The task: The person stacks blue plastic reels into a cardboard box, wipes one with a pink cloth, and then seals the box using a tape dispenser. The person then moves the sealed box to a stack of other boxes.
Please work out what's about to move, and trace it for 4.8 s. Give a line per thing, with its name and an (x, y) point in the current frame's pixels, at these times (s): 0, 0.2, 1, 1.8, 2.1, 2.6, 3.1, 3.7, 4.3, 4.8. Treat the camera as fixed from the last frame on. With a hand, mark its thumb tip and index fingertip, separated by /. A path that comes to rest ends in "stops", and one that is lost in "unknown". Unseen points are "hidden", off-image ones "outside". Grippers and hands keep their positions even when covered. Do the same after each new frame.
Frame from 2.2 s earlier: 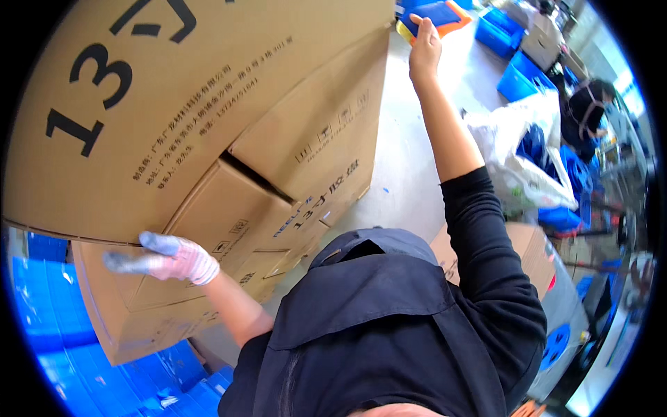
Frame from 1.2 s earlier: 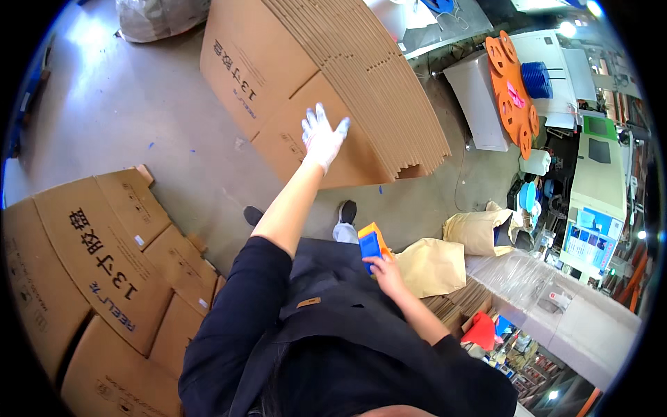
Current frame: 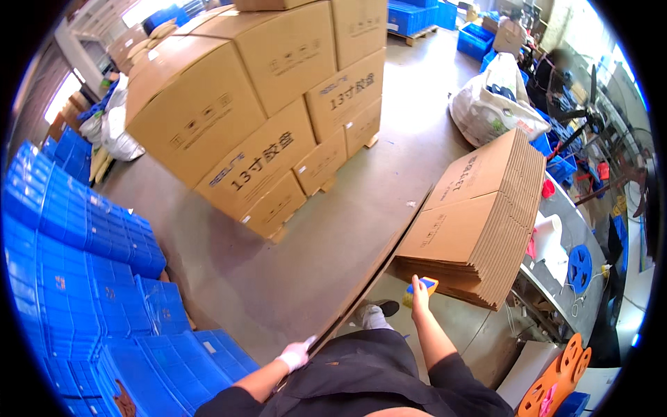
blue and orange tape dispenser: (423, 288) (397, 285) (415, 308) outside (446, 402) (437, 395) (457, 397) (418, 393) (402, 381) (403, 373)
brown cardboard box: (360, 287) (341, 316) (332, 333) (383, 376) (383, 377) (392, 385) (396, 373) stops
left hand: (308, 353)/(315, 336) (285, 387)/(284, 380) (244, 382)/(241, 371) (360, 323)/(358, 317) (380, 361)/(382, 345) (341, 353)/(348, 344) (375, 319)/(380, 312) (397, 345)/(399, 329) (398, 365)/(398, 370) (375, 320)/(370, 321)
right hand: (415, 276)/(413, 280) (378, 274)/(385, 277) (395, 304)/(401, 295) outside (420, 393)/(438, 393) (424, 413)/(424, 403) (441, 409)/(445, 401) (436, 395)/(432, 387) (417, 385)/(413, 386) (404, 380)/(412, 380)

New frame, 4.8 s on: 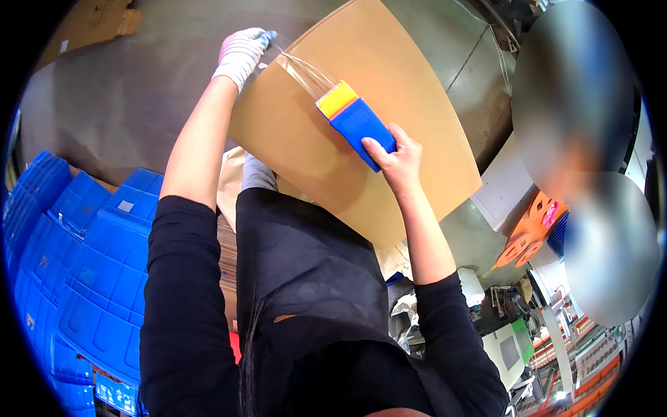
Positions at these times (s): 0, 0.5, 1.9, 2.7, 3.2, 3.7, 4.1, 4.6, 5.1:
blue and orange tape dispenser: (355, 124) (328, 117) (422, 198) (433, 235) (440, 263) (540, 171) (578, 67) stops
brown cardboard box: (354, 125) (351, 137) (338, 125) (479, 201) (557, 136) (541, 93) (521, 91) (543, 120) (544, 99)
left hand: (273, 37)/(268, 43) (330, 65)/(340, 35) (377, 115)/(392, 91) (469, 29)/(469, 52) outside (486, 56)/(459, 18) (489, 62)/(477, 43) (514, 78)/(508, 71) (529, 46)/(525, 27)
right hand: (362, 139)/(378, 137) (356, 151)/(368, 133) (424, 200)/(422, 201) (494, 340)/(494, 330) (446, 281)/(448, 274) (560, 195)/(561, 192) (599, 98)/(609, 108) (551, 163)/(540, 160) (514, 183)/(530, 179)

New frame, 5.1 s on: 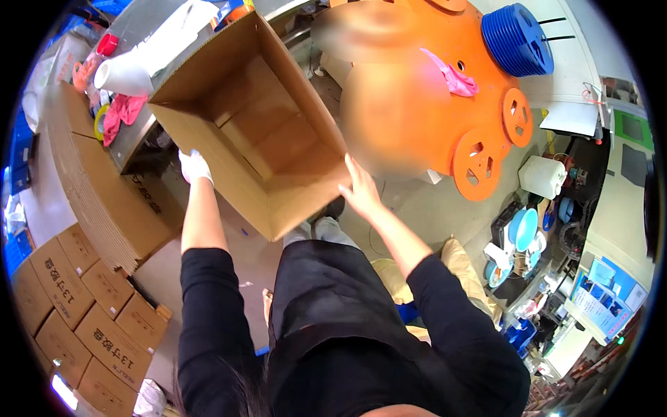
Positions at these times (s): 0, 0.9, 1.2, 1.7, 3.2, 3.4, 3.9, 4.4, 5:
stack of blue plastic reels: (517, 41) (517, 41) (521, 49) (520, 63) (456, 148) (462, 159) (485, 181) (486, 180) (491, 154)
blue plastic reel: hidden hidden hidden hidden (447, 138) (461, 145) (304, 71) (311, 92) (197, 187)
blue plastic reel: hidden hidden hidden hidden hidden hidden (477, 172) (479, 171) (499, 140)
left hand: (196, 149)/(183, 145) (290, 212)/(272, 180) (303, 237)/(277, 207) (328, 220)/(303, 194) (351, 221)/(378, 203) (357, 219)/(384, 202) (241, 190)/(246, 170) (246, 210)/(249, 192) (326, 223)/(339, 203)
right hand: (342, 188)/(350, 156) (503, 106)/(512, 100) (509, 74)/(507, 63) (493, 77)/(493, 73) (564, 201)/(541, 162) (561, 207)/(541, 165) (560, 230)/(541, 187) (564, 233)/(548, 190) (595, 234)/(590, 193)

